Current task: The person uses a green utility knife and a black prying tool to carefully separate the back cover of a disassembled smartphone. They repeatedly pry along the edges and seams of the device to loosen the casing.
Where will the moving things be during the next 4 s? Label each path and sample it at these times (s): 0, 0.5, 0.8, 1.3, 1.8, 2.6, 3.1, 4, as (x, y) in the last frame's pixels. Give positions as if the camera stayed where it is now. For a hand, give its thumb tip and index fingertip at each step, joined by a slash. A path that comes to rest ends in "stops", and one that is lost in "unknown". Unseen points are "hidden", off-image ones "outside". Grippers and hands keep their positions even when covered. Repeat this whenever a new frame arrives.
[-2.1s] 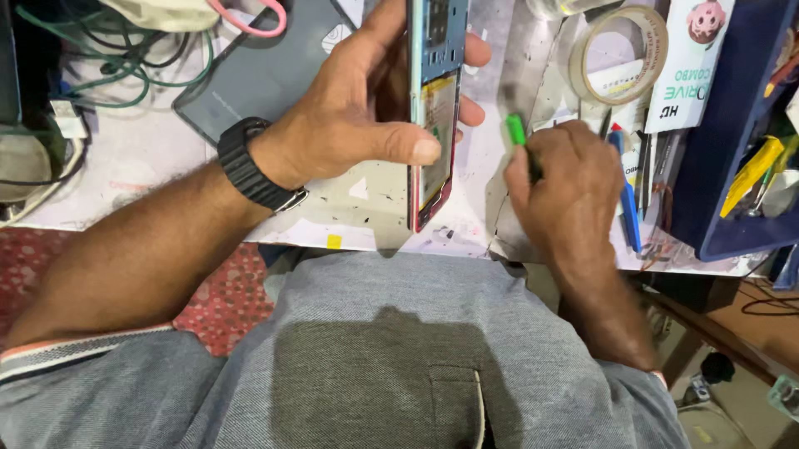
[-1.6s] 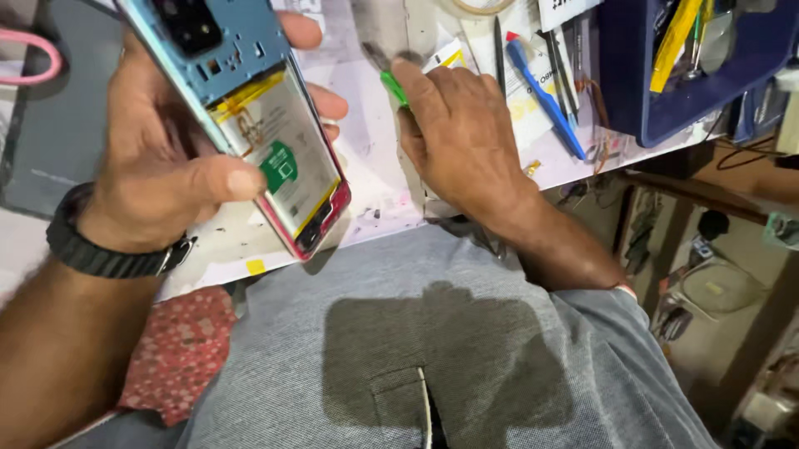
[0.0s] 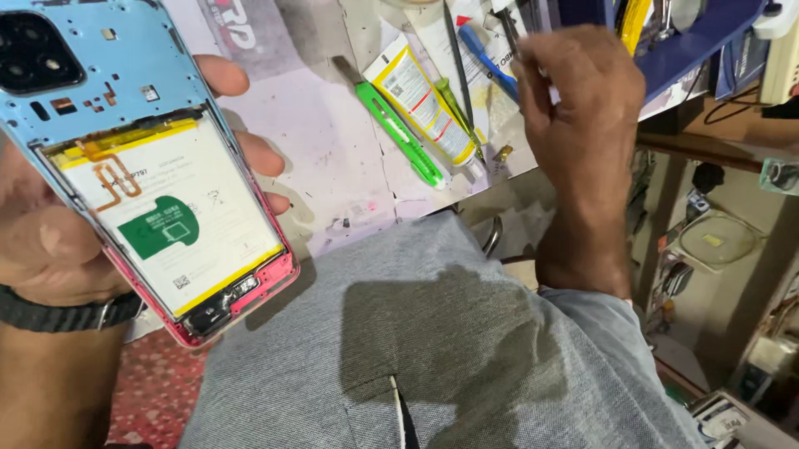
opened blue and pink smartphone: (140, 156) (157, 176) (235, 178) (232, 159) (224, 159) (211, 122) (209, 129) (206, 135)
black prying tool: (457, 65) (446, 73) (248, 363) (240, 249) (242, 216) (202, 222) (185, 230) (157, 268)
left hand: (69, 224)/(198, 73) (145, 247)/(181, 48) (195, 263)/(193, 1) (248, 244)/outside (248, 241)/outside (271, 183)/(123, 6) (178, 144)/(125, 15) (178, 123)/(92, 17)
right hand: (524, 69)/(526, 52) (480, 107)/(480, 80) (421, 263)/(380, 194) (371, 173)/(343, 155) (371, 149)/(335, 145) (293, 198)/(285, 150) (284, 205)/(279, 149) (271, 183)/(261, 186)

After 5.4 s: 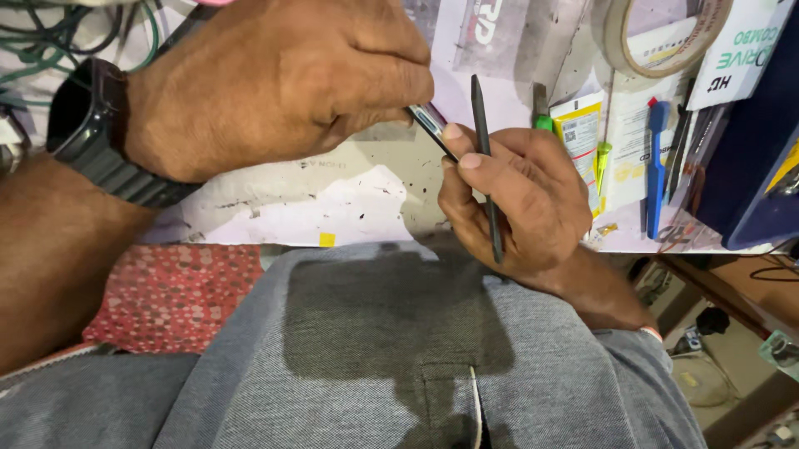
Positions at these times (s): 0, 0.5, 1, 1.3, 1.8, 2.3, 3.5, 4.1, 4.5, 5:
opened blue and pink smartphone: (424, 121) (432, 128) (426, 143) (431, 142) (432, 150) (427, 149) (424, 144) (410, 129) (425, 126) (437, 140)
green utility knife: (543, 120) (543, 120) (543, 120) (543, 120) (543, 120) (543, 120) (543, 120) (543, 120) (598, 135) (578, 184)
black prying tool: (487, 168) (493, 164) (529, 162) (517, 137) (520, 131) (505, 117) (524, 170) (595, 133) (629, 115) (629, 115)
left hand: (404, 110)/(422, 89) (403, 112)/(425, 109) (406, 140)/(416, 118) (414, 148)/(420, 118) (414, 155)/(421, 126) (410, 142)/(416, 120) (398, 140)/(407, 122) (364, 146)/(393, 115) (386, 142)/(410, 109) (412, 136)/(425, 112)
right hand: (452, 151)/(475, 153) (449, 157)/(484, 155) (519, 165)/(506, 144) (529, 133)/(505, 129) (530, 127)/(504, 130) (520, 106)/(494, 122) (506, 165)/(501, 149) (635, 128)/(627, 119) (530, 181)/(555, 159) (560, 172)/(564, 161)

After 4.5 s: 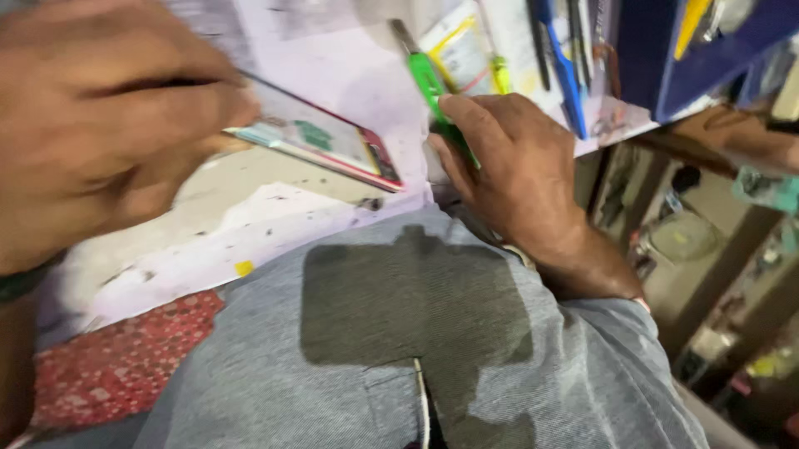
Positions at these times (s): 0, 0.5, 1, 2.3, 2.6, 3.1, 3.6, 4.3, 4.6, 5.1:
opened blue and pink smartphone: (281, 125) (287, 142) (282, 143) (276, 143) (272, 144) (271, 140) (271, 145) (273, 141) (274, 150) (297, 159)
green utility knife: (436, 100) (404, 175) hidden hidden hidden hidden hidden (135, 404) hidden (370, 432)
left hand: (243, 155)/(248, 111) (261, 143)/(254, 115) (256, 148)/(260, 122) (256, 148)/(248, 126) (255, 153)/(248, 131) (248, 147)/(236, 127) (254, 150)/(246, 129) (240, 145)/(238, 128) (262, 154)/(254, 133) (282, 161)/(298, 133)
right hand: (450, 142)/(464, 113) (464, 131)/(466, 117) (436, 207)/(401, 163) (346, 167)/(338, 152) (342, 163)/(335, 153) (342, 165)/(333, 152) (360, 156)/(356, 137) (350, 185)/(343, 176) (342, 174)/(332, 160) (344, 180)/(323, 153)

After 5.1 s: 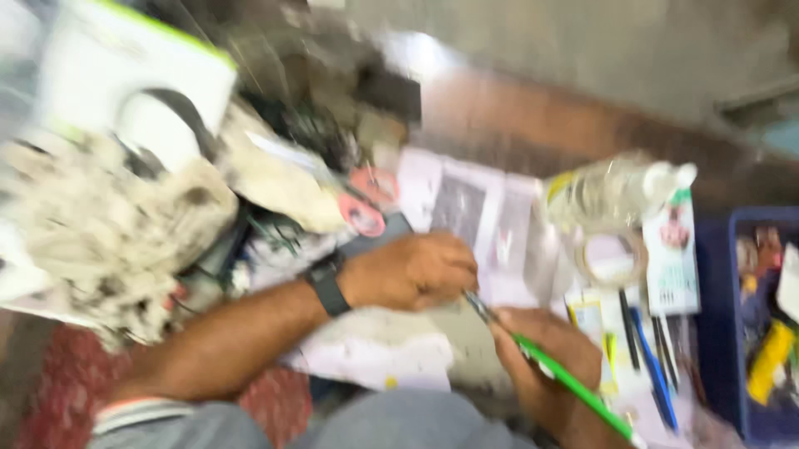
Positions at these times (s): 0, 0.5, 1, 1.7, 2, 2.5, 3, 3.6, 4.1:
opened blue and pink smartphone: (473, 301) (472, 273) (478, 295) (463, 272) stops
green utility knife: (559, 374) (553, 343) (574, 361) (557, 326) (555, 326) (534, 351) (556, 329) (565, 312) (548, 344)
left hand: (463, 299)/(481, 287) (456, 280)/(466, 266) (458, 296)/(482, 280) (450, 275)/(456, 260) (453, 273)/(455, 260) (455, 273)/(449, 260) (454, 273)/(452, 260) stops
right hand: (493, 322)/(495, 301) (492, 304)/(503, 293) (504, 320)/(509, 304) (491, 297)/(503, 281) (490, 302)/(502, 284) (484, 305)/(493, 290) (495, 296)/(506, 282) (500, 289)/(512, 275) (483, 301)/(496, 290)

